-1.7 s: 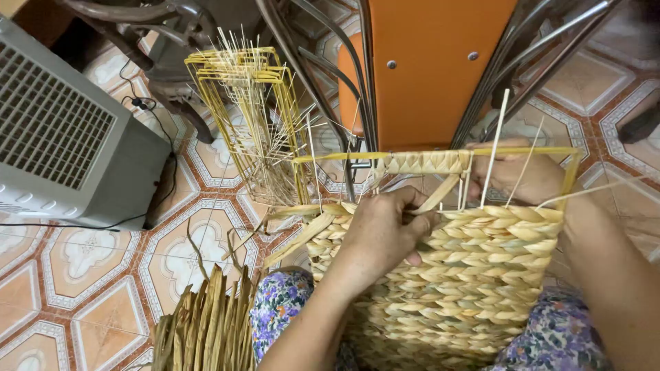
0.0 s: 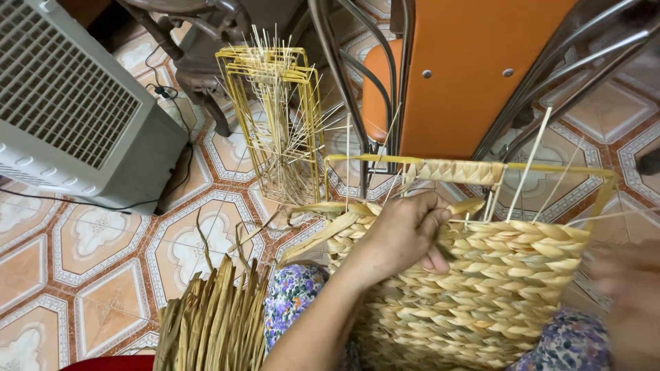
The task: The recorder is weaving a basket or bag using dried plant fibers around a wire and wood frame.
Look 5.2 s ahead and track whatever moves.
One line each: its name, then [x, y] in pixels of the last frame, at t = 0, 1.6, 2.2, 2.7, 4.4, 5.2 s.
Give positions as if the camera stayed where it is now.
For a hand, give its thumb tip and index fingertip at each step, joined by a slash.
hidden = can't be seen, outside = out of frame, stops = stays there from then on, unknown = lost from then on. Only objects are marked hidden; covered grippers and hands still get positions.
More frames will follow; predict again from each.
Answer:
woven fiber panel on yellow wire frame: [454, 273] [457, 279] [447, 279] [444, 274] [444, 285] [455, 292]
short dried fiber strand: [464, 208] [462, 188] [437, 195] [459, 188] [465, 215] [463, 244]
left hand: [449, 214]/[447, 228] [453, 227]/[469, 219] [450, 222]/[448, 221] [453, 215]/[449, 233] [452, 213]/[449, 226] [469, 250]/[474, 242]
right hand: [569, 276]/[571, 244] outside/[657, 203] [454, 201]/[437, 188] [474, 194]/[462, 181] [469, 255]/[471, 232] [490, 266]/[488, 260]

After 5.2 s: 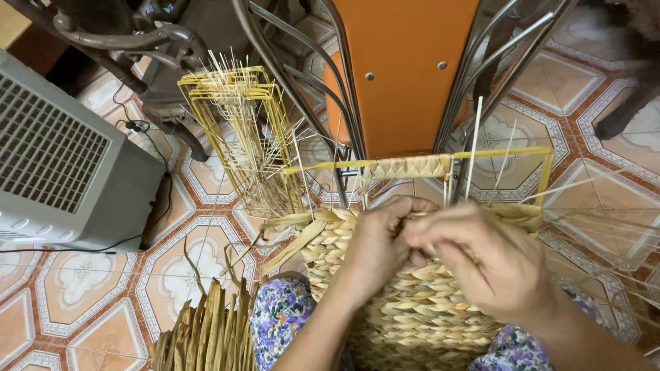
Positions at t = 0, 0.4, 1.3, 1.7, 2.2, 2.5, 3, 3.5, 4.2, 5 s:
woven fiber panel on yellow wire frame: [421, 263] [417, 256] [412, 251] [413, 250] [416, 249] [418, 250] [414, 249] [417, 262] [426, 260] [416, 264]
short dried fiber strand: [418, 215] [418, 164] [415, 186] [420, 185] [423, 184] [424, 187] [423, 190] [429, 210] [455, 178] hidden
left hand: [427, 221]/[432, 214] [428, 192]/[420, 214] [416, 193]/[415, 214] [414, 199]/[419, 212] [432, 210]/[421, 211] [430, 209]/[413, 200] [420, 190]/[415, 207] [425, 197]/[424, 210] [419, 227]/[437, 198] [423, 202]/[437, 194]
right hand: [439, 230]/[435, 224] [637, 103]/[628, 111] [418, 177]/[418, 183] [422, 178]/[421, 165] [438, 167]/[422, 158] [430, 185]/[419, 183] [518, 120]/[512, 117] [434, 229]/[438, 218] [475, 146]/[475, 142] [467, 195]/[466, 168]

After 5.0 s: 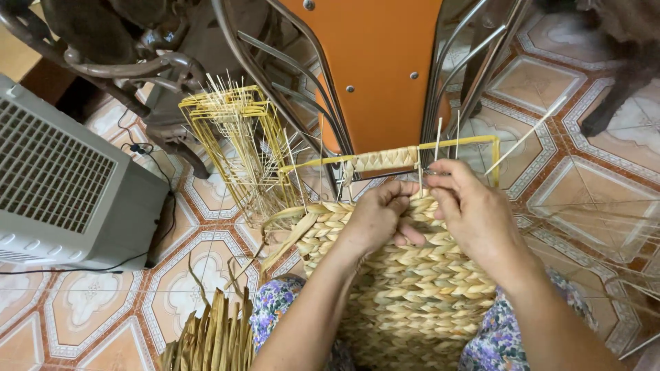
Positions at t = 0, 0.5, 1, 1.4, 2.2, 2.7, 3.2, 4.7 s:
woven fiber panel on yellow wire frame: [402, 256] [397, 264] [396, 271] [388, 264] [373, 299] [357, 310] [304, 296] [363, 260]
long dried fiber strand: [292, 238] [292, 238] [292, 238] [292, 238] [293, 236] [282, 229] [255, 269] [312, 198]
left hand: [405, 199]/[419, 191] [408, 207]/[419, 201] [406, 218]/[418, 197] [395, 225]/[415, 194] [277, 265]/[279, 259] [290, 245]/[279, 232] [258, 257]/[228, 237] [269, 200]/[277, 195]
right hand: [442, 188]/[440, 164] [421, 203]/[426, 190] [426, 207]/[438, 189] [426, 210]/[427, 200] [417, 229]/[445, 209] [232, 232]/[223, 216] [241, 220]/[240, 211] [300, 209]/[295, 196]

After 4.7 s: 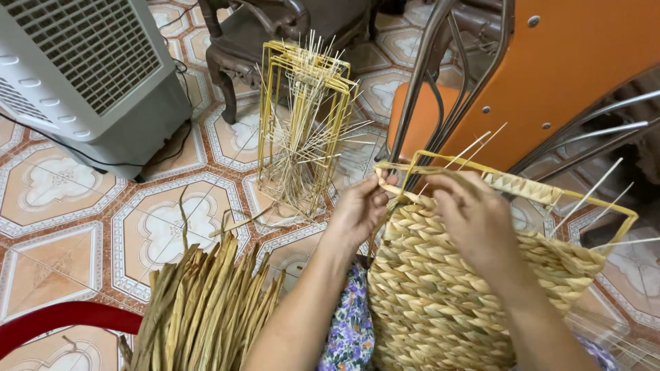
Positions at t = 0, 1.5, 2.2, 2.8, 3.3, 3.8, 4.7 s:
woven fiber panel on yellow wire frame: [469, 268] [478, 273] [488, 280] [494, 283] [491, 281] [495, 284] [498, 285]
long dried fiber strand: [397, 191] [317, 133] [350, 178] [352, 176] [376, 272] [447, 237] [453, 213]
left hand: [374, 174]/[384, 174] [401, 204]/[403, 202] [401, 204]/[424, 192] [413, 201]/[414, 191] [405, 214]/[424, 187] [417, 203]/[427, 193] [444, 207]/[452, 193]
right hand: [440, 196]/[434, 182] [395, 179]/[394, 170] [443, 197]/[439, 187] [429, 199]/[430, 185] [442, 267]/[431, 246] [433, 203]/[432, 185] [469, 238]/[477, 209]

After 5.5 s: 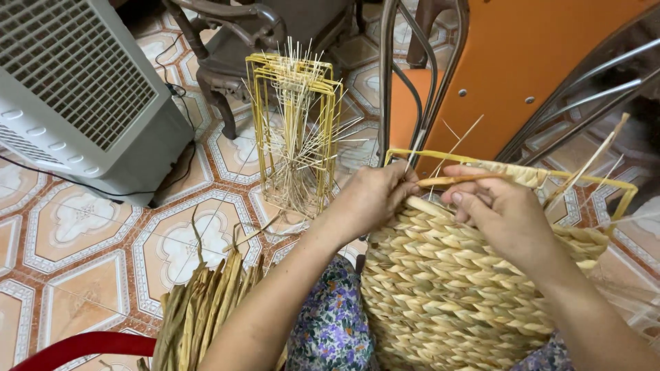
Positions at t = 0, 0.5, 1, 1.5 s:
long dried fiber strand: [428, 209] [419, 222] stops
left hand: [418, 186]/[411, 181] [418, 189]/[420, 180] [355, 167]/[365, 161] [380, 187]/[400, 190]
right hand: [456, 194]/[445, 175] [438, 200]/[441, 185] [447, 207]/[448, 202] [428, 198]/[427, 201]

